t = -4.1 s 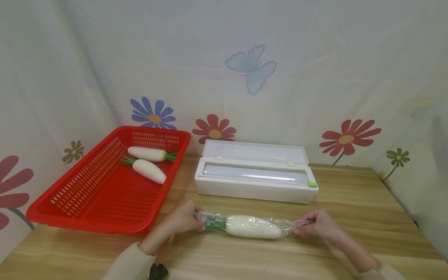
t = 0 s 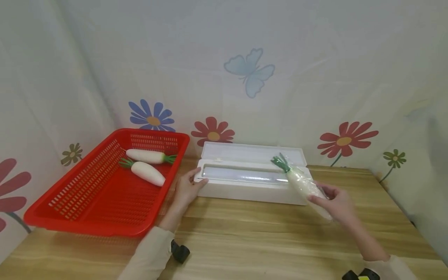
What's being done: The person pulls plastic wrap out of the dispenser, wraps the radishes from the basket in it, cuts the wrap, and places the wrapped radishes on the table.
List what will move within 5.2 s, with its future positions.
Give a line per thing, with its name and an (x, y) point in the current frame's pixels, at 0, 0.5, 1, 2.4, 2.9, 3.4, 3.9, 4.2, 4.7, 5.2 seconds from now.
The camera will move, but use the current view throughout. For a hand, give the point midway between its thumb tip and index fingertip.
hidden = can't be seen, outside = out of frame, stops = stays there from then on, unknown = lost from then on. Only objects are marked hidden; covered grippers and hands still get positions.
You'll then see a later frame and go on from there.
white radish in plastic wrap: (305, 187) (335, 188) (330, 199) (333, 206) stops
left hand: (200, 173) (200, 173) (200, 173) (207, 172) (210, 175) (210, 173) (213, 174) (209, 167) (208, 164) (209, 160)
right hand: (304, 188) (331, 187) (326, 194) (299, 181) (293, 184) (293, 182) (293, 177) (294, 174) (293, 172) (296, 168)

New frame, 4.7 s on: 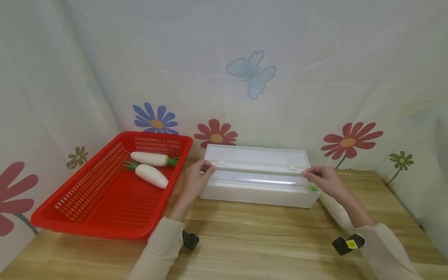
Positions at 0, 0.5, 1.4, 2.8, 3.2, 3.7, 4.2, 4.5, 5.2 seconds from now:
clear plastic wrap sheet: (259, 174) (260, 173) (262, 154) (265, 216) (261, 235) (258, 233) (258, 235) stops
left hand: (211, 166) (211, 162) (204, 132) (194, 226) (194, 264) (197, 269) (198, 266) (200, 263) (195, 271)
right hand: (296, 174) (299, 170) (314, 134) (346, 240) (329, 273) (316, 279) (309, 273) (305, 270) (305, 273)

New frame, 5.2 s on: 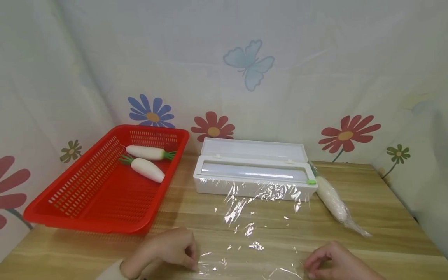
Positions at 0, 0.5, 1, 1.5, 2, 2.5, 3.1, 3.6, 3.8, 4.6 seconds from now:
white radish with green top: (146, 169) (146, 169) (146, 169) (146, 169) (146, 169) (146, 169) (147, 172) (147, 173) (146, 174) (141, 147)
left hand: (192, 265) (191, 265) (193, 241) (162, 199) (137, 135) (149, 144) (153, 166) (145, 171) (143, 172) (137, 148)
right hand: (301, 266) (304, 254) (297, 261) stops

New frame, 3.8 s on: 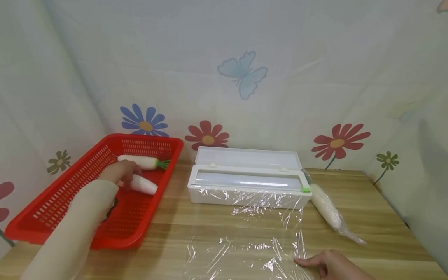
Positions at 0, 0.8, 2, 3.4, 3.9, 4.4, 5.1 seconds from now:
white radish with green top: (138, 183) (134, 153) (243, 231) (251, 243) (251, 242) (250, 239) (248, 237)
left hand: (135, 181) (129, 155) (231, 229) (241, 242) (241, 239) (226, 230) (193, 255)

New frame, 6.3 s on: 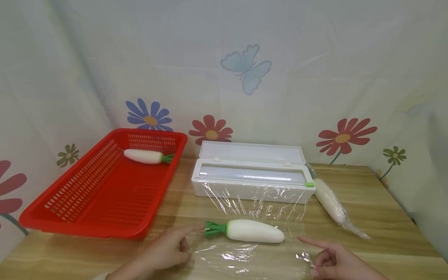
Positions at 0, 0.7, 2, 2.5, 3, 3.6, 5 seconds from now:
white radish with green top: (251, 231) (251, 231) (250, 220) (251, 215) stops
clear plastic wrap sheet: (252, 232) (252, 224) (248, 209) (251, 204) stops
left hand: (195, 240) (194, 233) (201, 191) (199, 189) (201, 184) (202, 186) (214, 174)
right hand: (298, 252) (307, 253) (288, 201) (294, 197) (290, 194) (287, 194) (307, 183)

